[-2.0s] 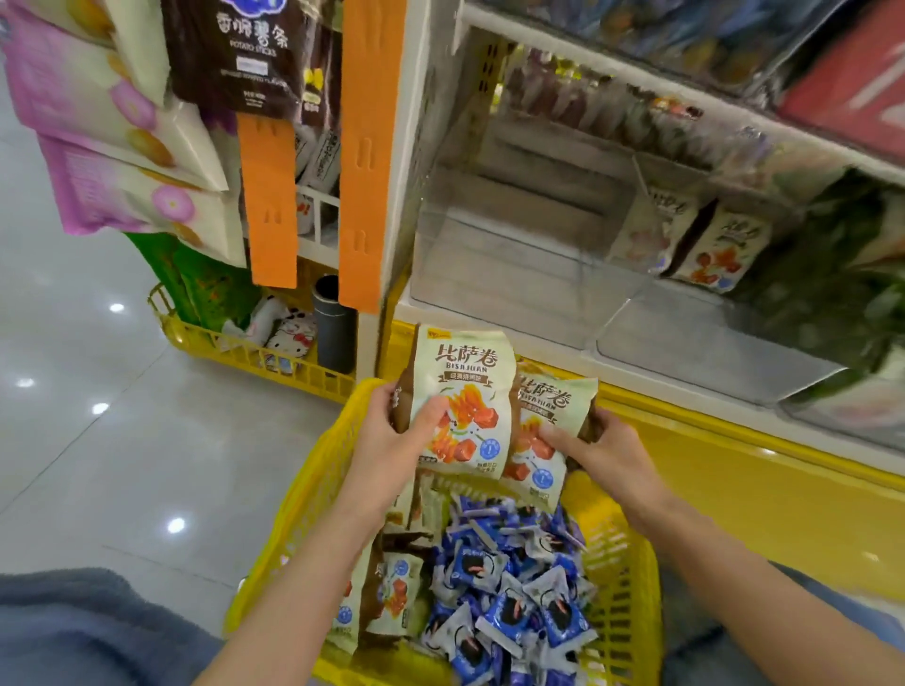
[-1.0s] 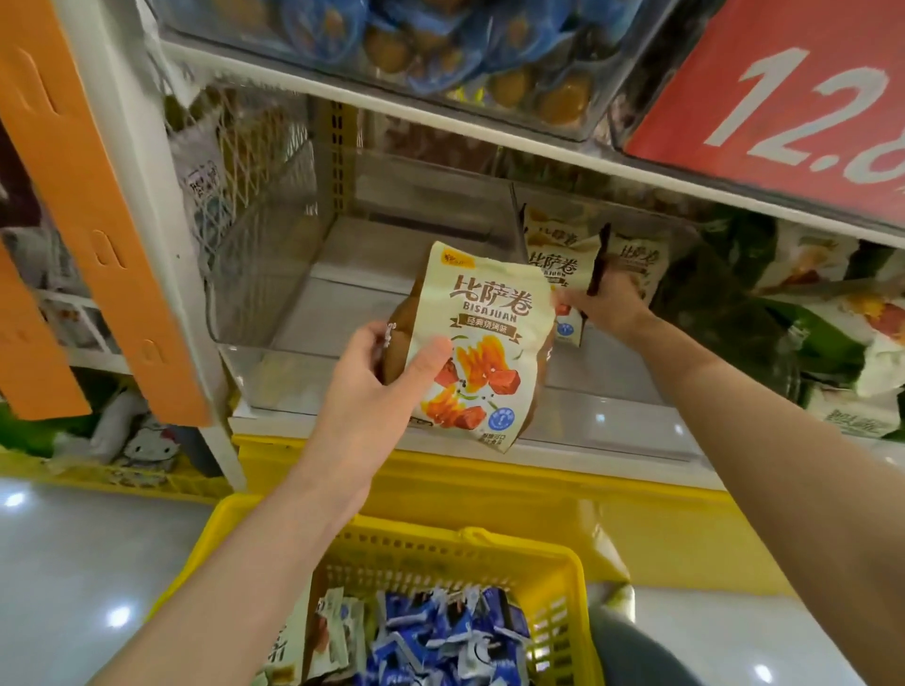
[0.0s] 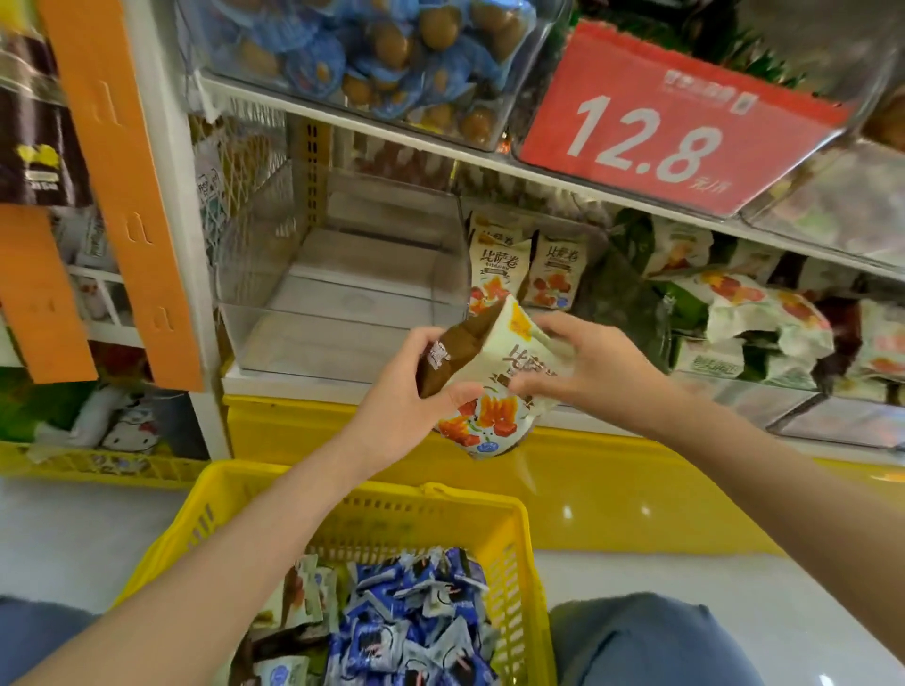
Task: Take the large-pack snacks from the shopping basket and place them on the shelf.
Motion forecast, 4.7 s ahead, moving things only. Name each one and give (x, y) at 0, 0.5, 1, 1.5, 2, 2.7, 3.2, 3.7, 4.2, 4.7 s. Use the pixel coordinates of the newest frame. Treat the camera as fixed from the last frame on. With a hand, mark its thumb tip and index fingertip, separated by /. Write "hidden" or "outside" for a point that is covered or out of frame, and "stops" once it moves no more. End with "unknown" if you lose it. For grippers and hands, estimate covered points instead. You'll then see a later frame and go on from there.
cream and brown pizza roll bag: (488, 379) (624, 283) (560, 293) (560, 290) (562, 279) stops
cream and brown pizza roll bag: outside outside outside outside outside outside outside outside outside (56, 597)
left hand: (486, 382)/(470, 341) (550, 314)/(530, 265) (527, 345)/(513, 356) (526, 342)/(514, 361) (515, 372)/(511, 335) (113, 630)/(124, 626) (111, 639)/(113, 653) (137, 616)/(129, 598) (124, 613)/(106, 599) (154, 598)/(127, 581)
right hand: (501, 382)/(505, 332) (626, 284)/(655, 254) (558, 295)/(568, 259) (564, 281)/(565, 239) (569, 393)/(580, 350) (250, 642)/(264, 623) (181, 679)/(246, 663) (202, 619)/(215, 600) (271, 606)/(273, 601) outside/(288, 648)

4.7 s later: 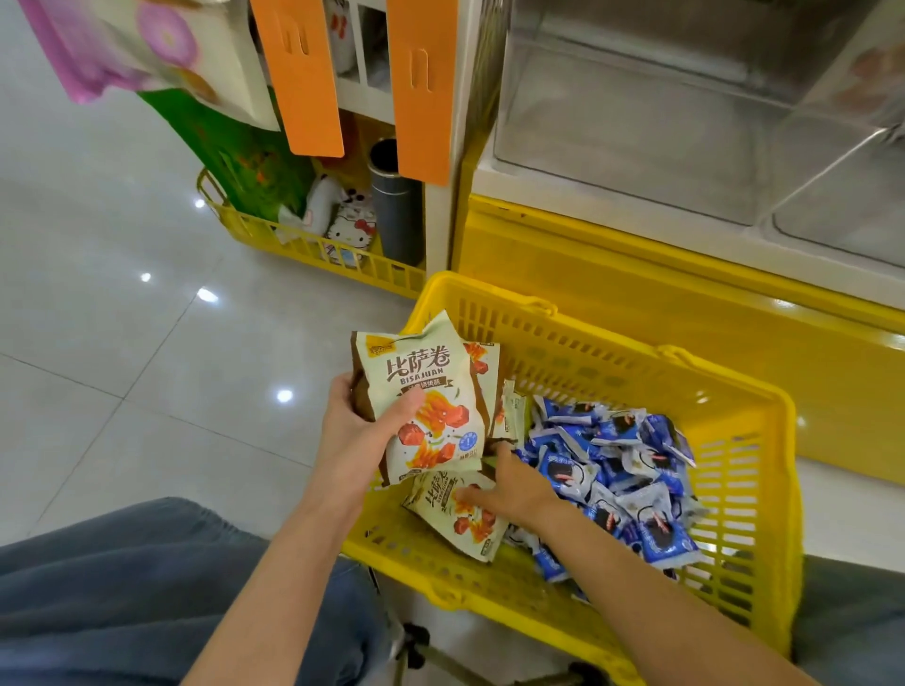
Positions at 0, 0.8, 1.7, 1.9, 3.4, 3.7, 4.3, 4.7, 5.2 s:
cream and brown pizza roll bag: (421, 400) (560, 327) (857, 99) (891, 105) outside outside outside outside outside
cream and brown pizza roll bag: (458, 512) (630, 451) outside outside outside stops
left hand: (423, 395)/(388, 369) (572, 307)/(500, 268) outside/(815, 14) outside/(850, 13) outside outside outside outside (409, 387)/(405, 362)
right hand: (454, 488)/(487, 451) (620, 434)/(625, 413) outside outside outside outside outside outside (534, 451)/(532, 420)

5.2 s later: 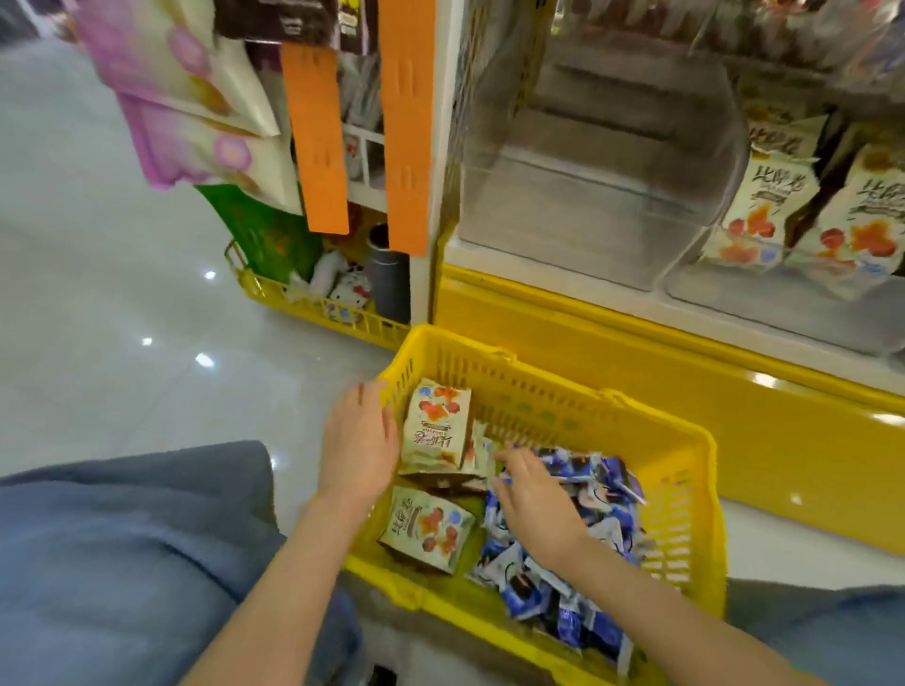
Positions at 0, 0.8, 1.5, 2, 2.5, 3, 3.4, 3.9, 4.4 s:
cream and brown pizza roll bag: (436, 424) (430, 422) (439, 449) (447, 468) (410, 465) (370, 384) (404, 381) (505, 385) (699, 350)
cream and brown pizza roll bag: (427, 529) (427, 529) (427, 529) (427, 529) (424, 534) (421, 540) (425, 541) (530, 459) (763, 378)
left hand: (386, 409)/(384, 390) (354, 430)/(348, 448) (443, 447)/(433, 425) (425, 453)/(379, 406) (425, 475)/(398, 434) (381, 399)/(354, 383) (415, 397)/(386, 374) (521, 398)/(479, 362) (728, 344)/(683, 312)
right hand: (490, 471)/(490, 447) (445, 421)/(453, 431) (475, 441)/(481, 445) (460, 438)/(461, 407) (423, 409)/(416, 387) (420, 523)/(440, 494) (421, 544)/(439, 510) (535, 467)/(574, 443) (768, 384)/(729, 390)

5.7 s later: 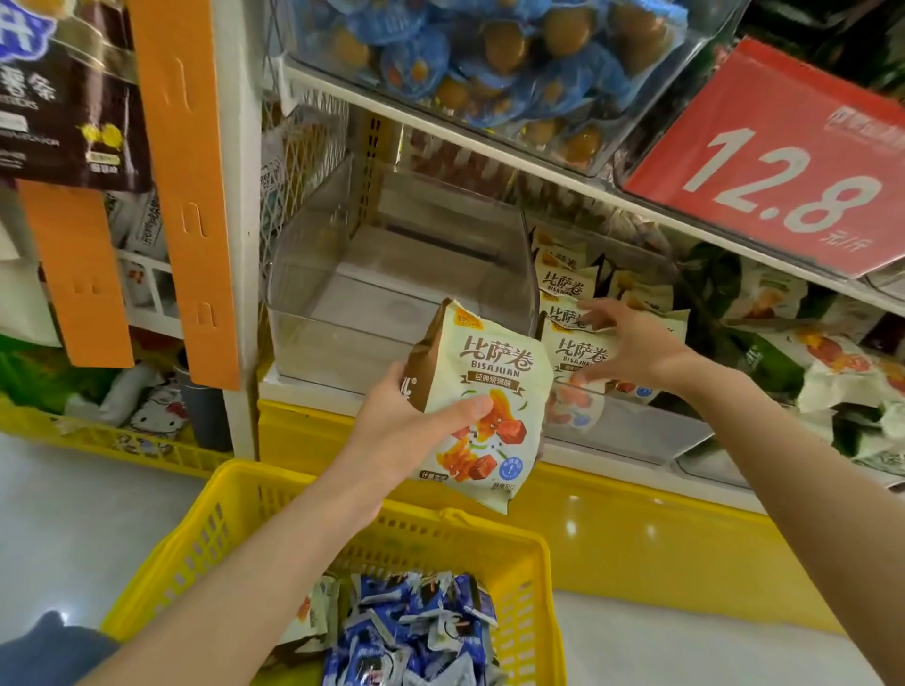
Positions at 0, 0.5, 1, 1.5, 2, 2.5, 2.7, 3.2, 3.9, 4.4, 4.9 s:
cream and brown pizza roll bag: (481, 406) (481, 404) (503, 448) (702, 391) (644, 370) (643, 380) (645, 387) stops
cream and brown pizza roll bag: (574, 371) (566, 349) stops
cream and brown pizza roll bag: (304, 617) (304, 617) (304, 617) hidden hidden hidden hidden hidden (270, 607) (269, 630) (313, 659)
left hand: (494, 398)/(459, 365) (491, 396)/(456, 363) (527, 456)/(493, 401) (672, 384)/(641, 350) (605, 388)/(595, 389) (598, 401)/(599, 384) (583, 412)/(594, 371) (404, 502)/(414, 468) (150, 576)/(138, 593) (149, 577)/(135, 588) (312, 674)/(295, 578)
right hand: (566, 375)/(574, 304) (551, 366)/(558, 306) (542, 413)/(522, 352) (744, 417)/(747, 346) (642, 369)/(647, 315) (651, 381)/(660, 320) (664, 416)/(661, 371) (496, 518)/(502, 481) (291, 608)/(323, 593) (315, 628)/(318, 658) (341, 592)/(348, 586)

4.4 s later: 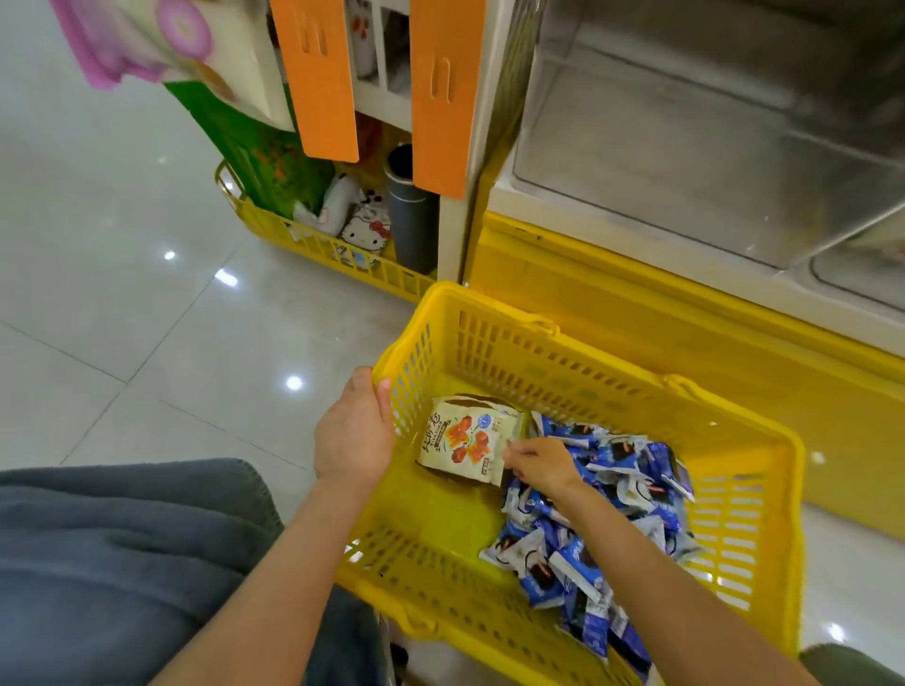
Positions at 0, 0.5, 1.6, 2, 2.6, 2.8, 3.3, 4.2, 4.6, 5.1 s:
cream and brown pizza roll bag: (468, 440) (541, 495) (424, 369) (435, 358) (451, 365) (453, 385) (631, 459) outside outside (900, 264)
cream and brown pizza roll bag: hidden (447, 434) (493, 436) (480, 450) (497, 451) (562, 433) (793, 501) outside outside outside
left hand: (382, 375)/(369, 381) (540, 501)/(513, 409) (433, 396)/(404, 358) (445, 382)/(410, 348) (460, 380)/(426, 351) (467, 395)/(421, 368) (674, 474)/(585, 396) outside/(861, 203) outside/(848, 179) (902, 262)/(812, 208)
right hand: (507, 450)/(510, 475) (576, 438)/(578, 432) (506, 432)/(513, 402) (474, 443)/(503, 421) (499, 435)/(525, 416) (570, 434)/(608, 408) (796, 554)/(790, 480) outside outside outside

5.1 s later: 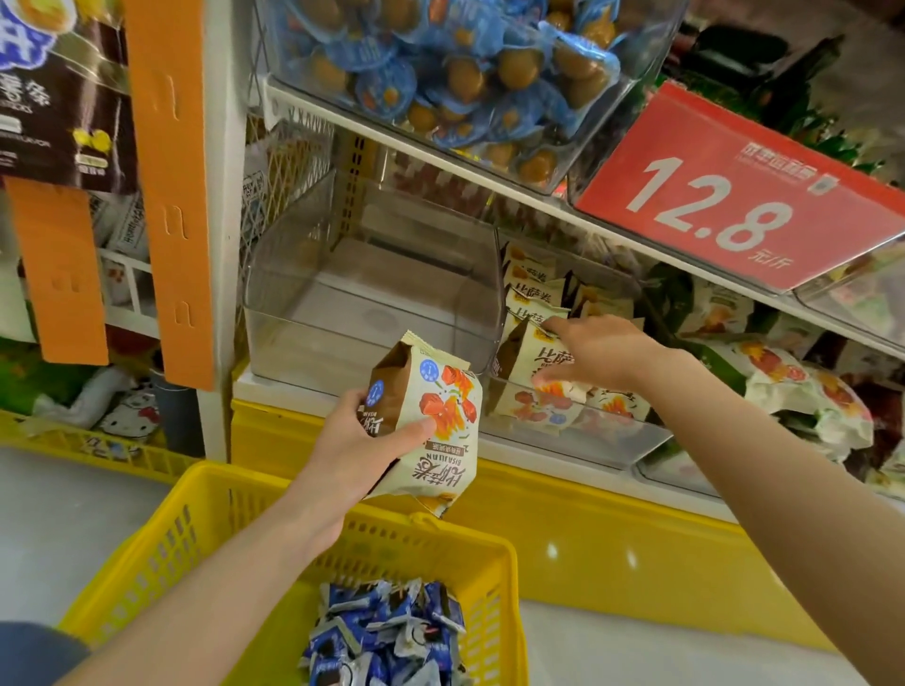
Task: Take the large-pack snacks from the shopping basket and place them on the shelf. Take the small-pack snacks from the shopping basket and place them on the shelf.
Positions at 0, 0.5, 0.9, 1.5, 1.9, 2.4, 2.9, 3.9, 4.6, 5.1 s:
cream and brown pizza roll bag: (424, 423) (428, 416) (466, 443) (518, 501) (573, 535) (717, 359) (632, 395) (623, 414) stops
small blue and white snack packet: hidden hidden hidden hidden hidden hidden hidden hidden (385, 598) (285, 644)
left hand: (435, 421)/(405, 393) (437, 414)/(411, 386) (461, 446)/(442, 408) (498, 520)/(474, 472) (569, 539)/(571, 480) (581, 424)/(587, 375) (573, 426)/(579, 385) (219, 544)/(217, 509) (93, 586)/(88, 605) (297, 653)/(302, 621)
right hand: (529, 372)/(538, 312) (519, 381)/(536, 322) (514, 388)/(509, 333) (543, 487)/(527, 485) (563, 557)/(595, 419) (709, 361)/(742, 322) (612, 386)/(622, 340) (419, 596)/(421, 560) (409, 599)/(398, 584) (304, 617)/(308, 623)

